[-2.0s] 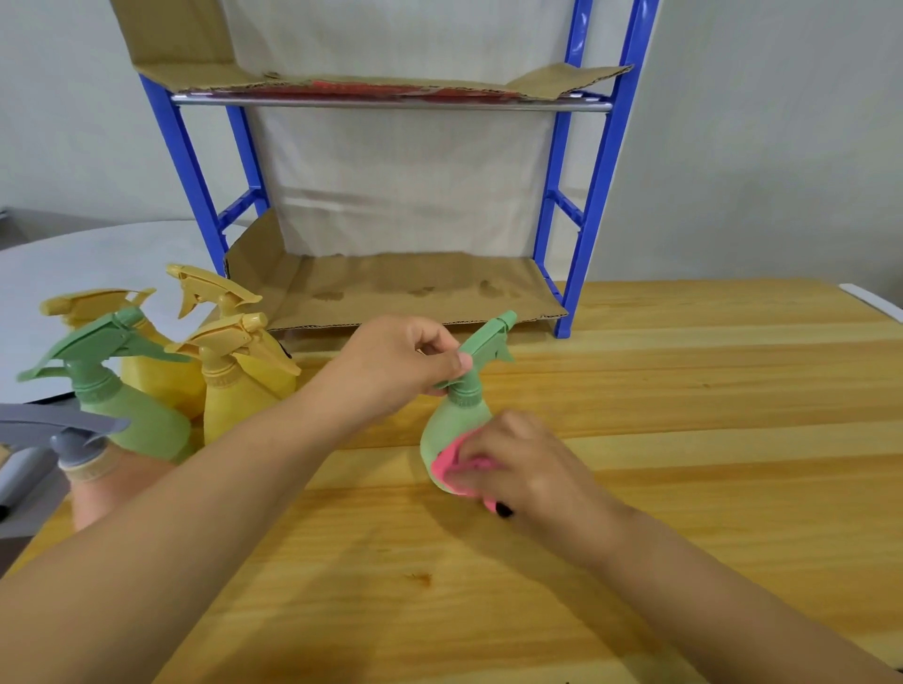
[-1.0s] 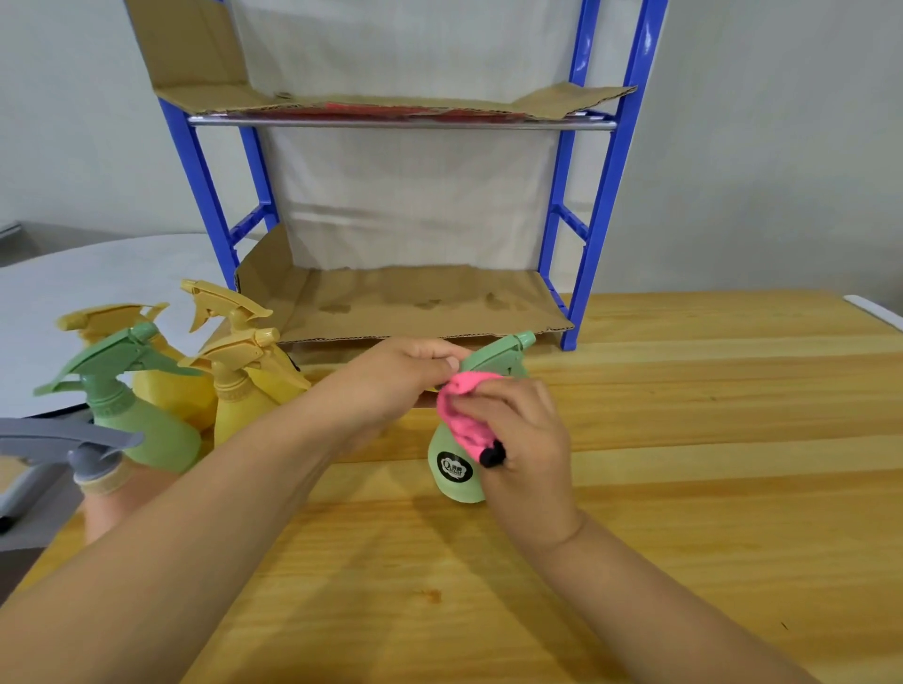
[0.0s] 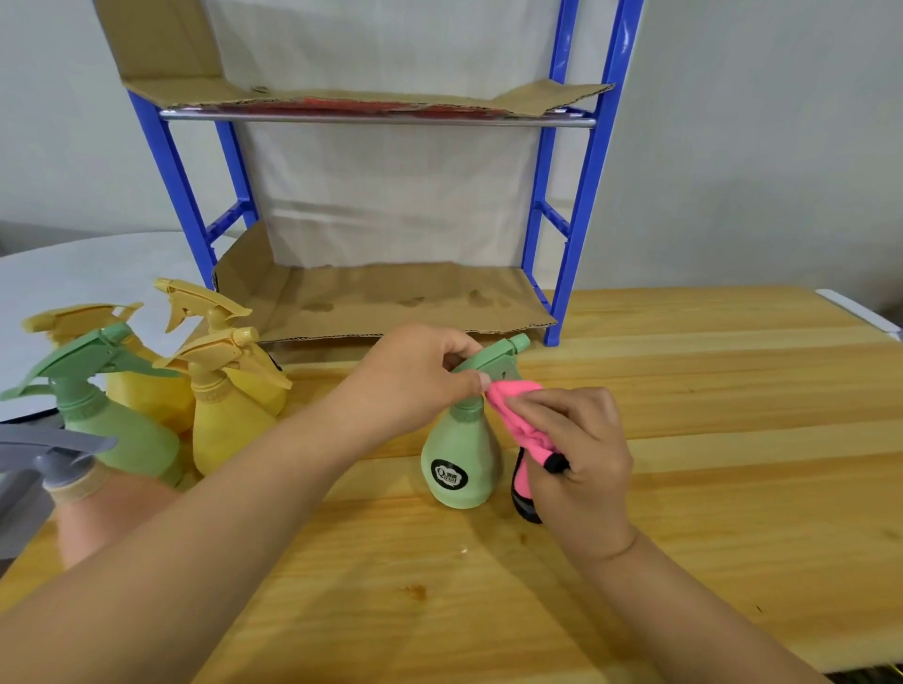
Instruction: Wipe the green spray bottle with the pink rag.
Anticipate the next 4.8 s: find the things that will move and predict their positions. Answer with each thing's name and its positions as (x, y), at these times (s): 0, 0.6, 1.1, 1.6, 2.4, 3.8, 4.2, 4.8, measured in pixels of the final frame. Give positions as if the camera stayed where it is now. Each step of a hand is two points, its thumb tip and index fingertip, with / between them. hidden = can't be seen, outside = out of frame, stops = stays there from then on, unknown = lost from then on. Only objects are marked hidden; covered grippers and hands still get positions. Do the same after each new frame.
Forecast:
green spray bottle: (463, 434) (419, 444) (380, 468) (390, 482) (420, 479) (461, 455) (460, 462) (393, 506)
pink rag with black trim: (526, 436) (486, 457) (393, 464) (396, 462) (404, 450) (575, 470) (567, 475) (400, 508)
left hand: (493, 381)/(499, 376) (400, 415)/(387, 389) (345, 471)/(330, 450) (344, 497)/(319, 485) (341, 499)/(369, 470) (444, 379)/(513, 359) (496, 386)/(482, 362) (364, 502)/(344, 493)
right hand: (527, 420)/(514, 390) (488, 450)/(464, 395) (421, 482)/(385, 428) (407, 462)/(376, 443) (425, 454)/(376, 439) (580, 433)/(537, 407) (567, 443)/(526, 413) (402, 506)/(369, 461)

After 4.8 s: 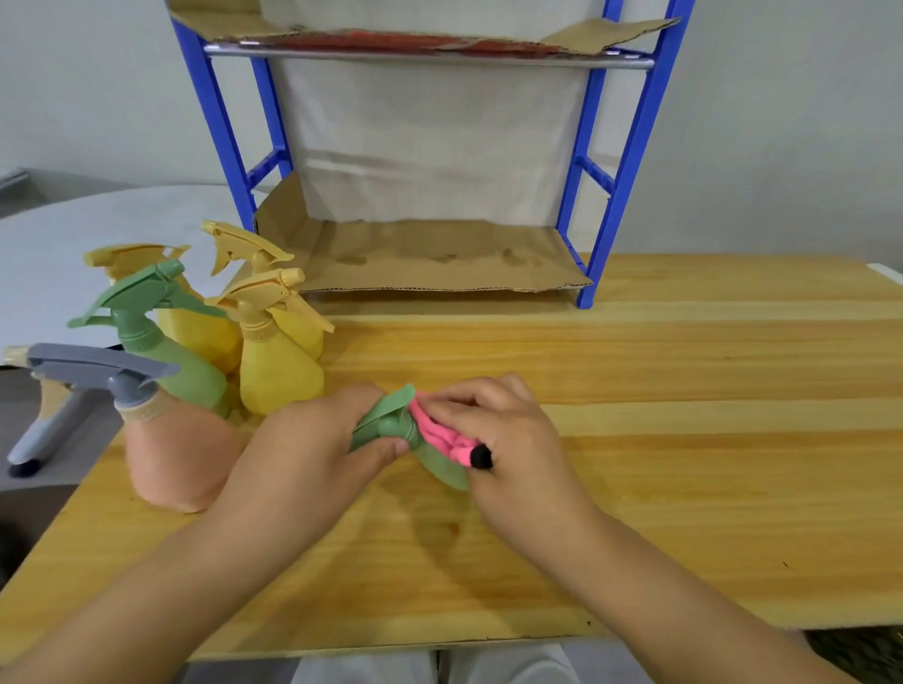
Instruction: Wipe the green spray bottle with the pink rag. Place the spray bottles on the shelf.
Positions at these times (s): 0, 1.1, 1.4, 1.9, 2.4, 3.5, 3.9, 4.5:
green spray bottle: (429, 448) (448, 445) (439, 439) (303, 427) (283, 409) (283, 409) (283, 409) (298, 419)
pink rag with black trim: (450, 439) (520, 420) (535, 420) (537, 394) (535, 397) (736, 526) (749, 494) (749, 494)
pink spray bottle with gray nozzle: (169, 434) (169, 434) (169, 434) (169, 434) (169, 434) (169, 434) (169, 434) (118, 453)
left hand: (411, 435)/(392, 427) (367, 448)/(405, 435) (370, 455)/(383, 429) (298, 366)/(291, 325) (454, 381)/(444, 273) (746, 540)/(736, 487) (554, 424)/(547, 398) (53, 380)/(52, 358)
right hand: (445, 443)/(414, 399) (494, 385)/(428, 391) (517, 392)/(467, 383) (527, 367)/(499, 341) (517, 371)/(518, 346) (826, 474)/(845, 424) (600, 409)/(583, 391) (248, 390)/(250, 356)

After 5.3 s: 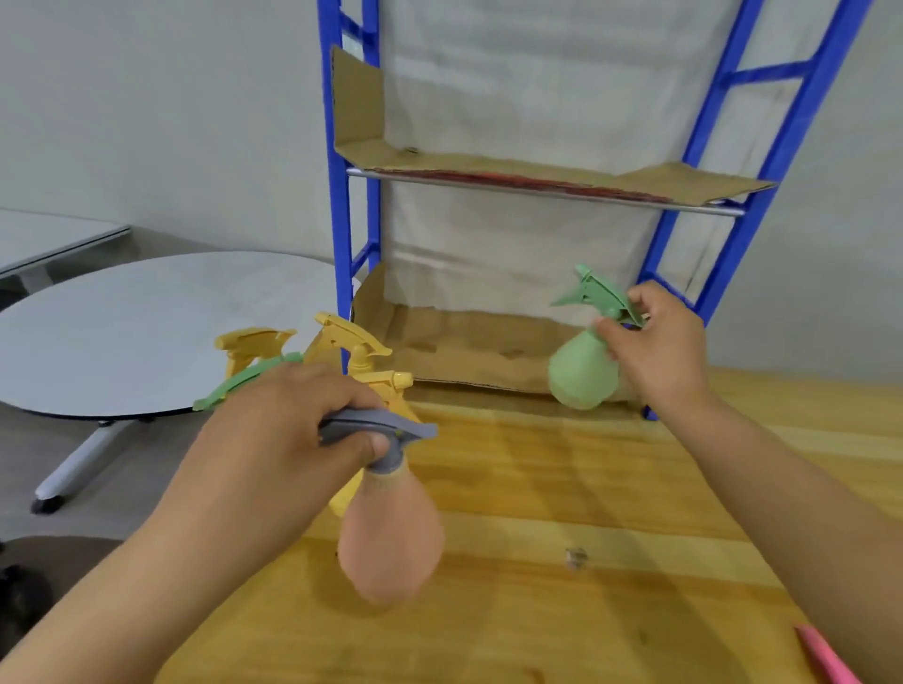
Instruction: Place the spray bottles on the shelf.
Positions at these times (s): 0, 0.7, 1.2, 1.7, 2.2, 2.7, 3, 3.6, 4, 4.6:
green spray bottle: (588, 353) (604, 333) stops
pink spray bottle with gray nozzle: (389, 516) (525, 344) (537, 321) (546, 320) (536, 311) stops
green spray bottle: (250, 381) (250, 381) (250, 381) (250, 381) (250, 381) (250, 381) (250, 381) (250, 381) (250, 381) (344, 286)
yellow spray bottle: (370, 402) (370, 402) (370, 402) (370, 402) (361, 455) (449, 354) (432, 294) (429, 308) (432, 318) (432, 318)
yellow spray bottle: (357, 362) (357, 362) (357, 362) (357, 362) (357, 362) (357, 362) (357, 362) (357, 362) (357, 362) (436, 214)
left hand: (394, 432)/(403, 428) (540, 277)/(543, 277) (549, 260)/(548, 262) (550, 258)/(537, 244) (375, 271)/(369, 266) (284, 277)/(293, 272) (283, 291)/(295, 290) (261, 298)/(274, 298) (269, 324)/(269, 328) (324, 147)/(323, 157)
right hand: (594, 318)/(615, 317) (619, 313)/(626, 283) (631, 319)/(651, 276) (620, 322)/(630, 279) (373, 377)/(380, 341) (437, 277)/(453, 290) (444, 259)/(464, 265) (435, 254)/(446, 252) (391, 253)/(395, 251) (441, 112)/(481, 143)

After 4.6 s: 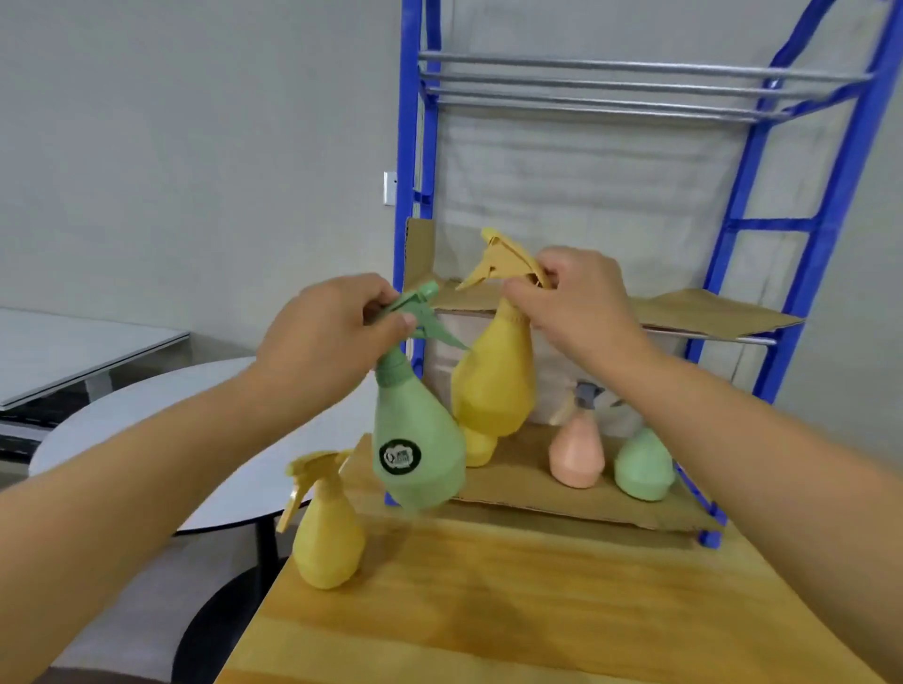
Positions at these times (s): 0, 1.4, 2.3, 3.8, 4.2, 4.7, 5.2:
green spray bottle: (412, 420) (489, 254) (494, 248) (494, 248) (494, 248) (497, 246) (483, 247)
yellow spray bottle: (497, 357) (568, 258) stops
yellow spray bottle: (327, 527) (327, 527) (330, 526) (673, 263) (678, 251) stops
left hand: (412, 314)/(410, 321) (512, 187)/(501, 153) (256, 385)/(268, 356) (528, 400)/(537, 398) (542, 280)/(558, 269) (534, 276)/(479, 226) (501, 279)/(461, 227)
right hand: (506, 282)/(540, 306) (573, 204)/(591, 205) (323, 488)/(324, 466) (672, 212)/(680, 193) (667, 181)/(670, 149) (541, 261)/(589, 233) (557, 270)/(568, 241)

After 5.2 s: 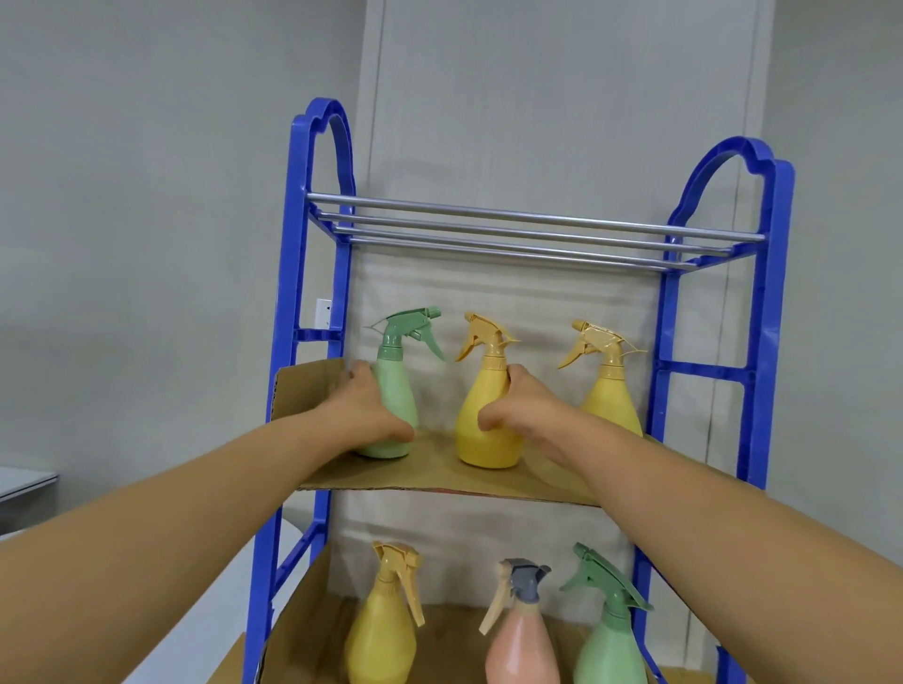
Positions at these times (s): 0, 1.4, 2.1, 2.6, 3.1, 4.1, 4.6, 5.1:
yellow spray bottle: (611, 399) (611, 399) (608, 415) (622, 417) (615, 410) (611, 413) (603, 412) (601, 410)
left hand: (410, 432)/(367, 368) (413, 437)/(373, 385) (545, 402)/(552, 365) (642, 445)/(593, 406) (632, 451)/(592, 407) (600, 435)/(567, 394) (515, 453)/(473, 397) (536, 468)/(522, 406)
right hand: (476, 421)/(490, 385) (453, 431)/(508, 393) (614, 339)/(595, 324) (649, 361)/(605, 330) (603, 343)/(607, 326) (620, 363)/(647, 297) (602, 434)/(658, 389) (673, 517)/(652, 517)

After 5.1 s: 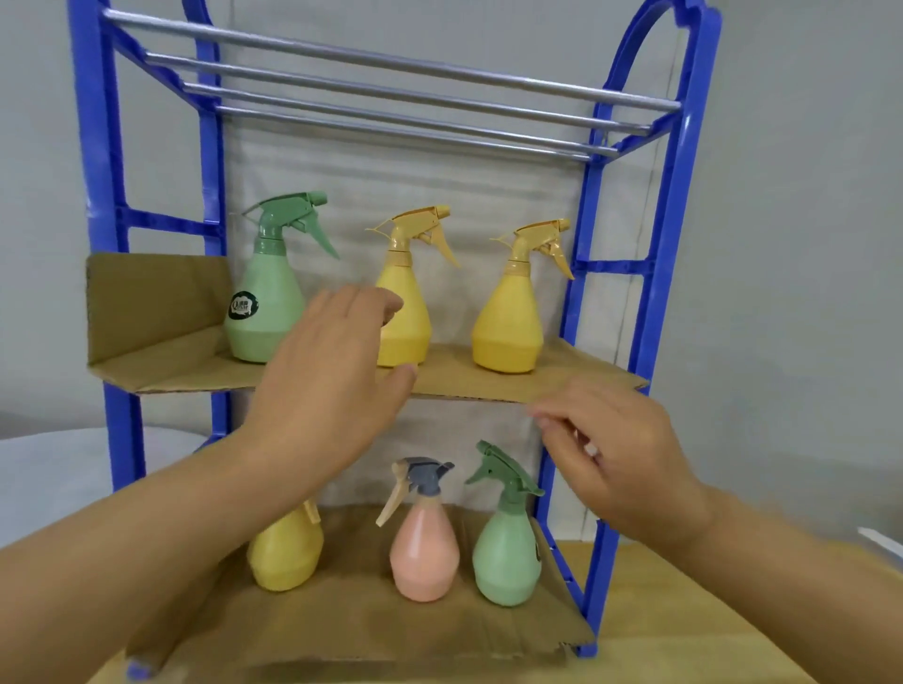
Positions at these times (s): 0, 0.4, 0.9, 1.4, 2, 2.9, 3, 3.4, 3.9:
pink spray bottle with gray nozzle: (425, 539) (425, 539) (425, 539) (425, 539) (425, 539) (391, 531) stops
left hand: (409, 360)/(397, 293) (450, 537)/(463, 506) (503, 569)/(478, 516) (504, 558)/(481, 496) (495, 563)/(483, 501) (398, 578)/(368, 533) (395, 576)/(370, 533) (402, 564)/(380, 525) (401, 574)/(373, 529)
right hand: (542, 402)/(524, 403) (505, 468)/(466, 438) (516, 473)/(522, 460) (524, 471)/(539, 458) (516, 435)/(507, 424) (412, 472)/(400, 466) (414, 470)/(401, 462) (425, 463)/(412, 455) (398, 456)/(385, 446)

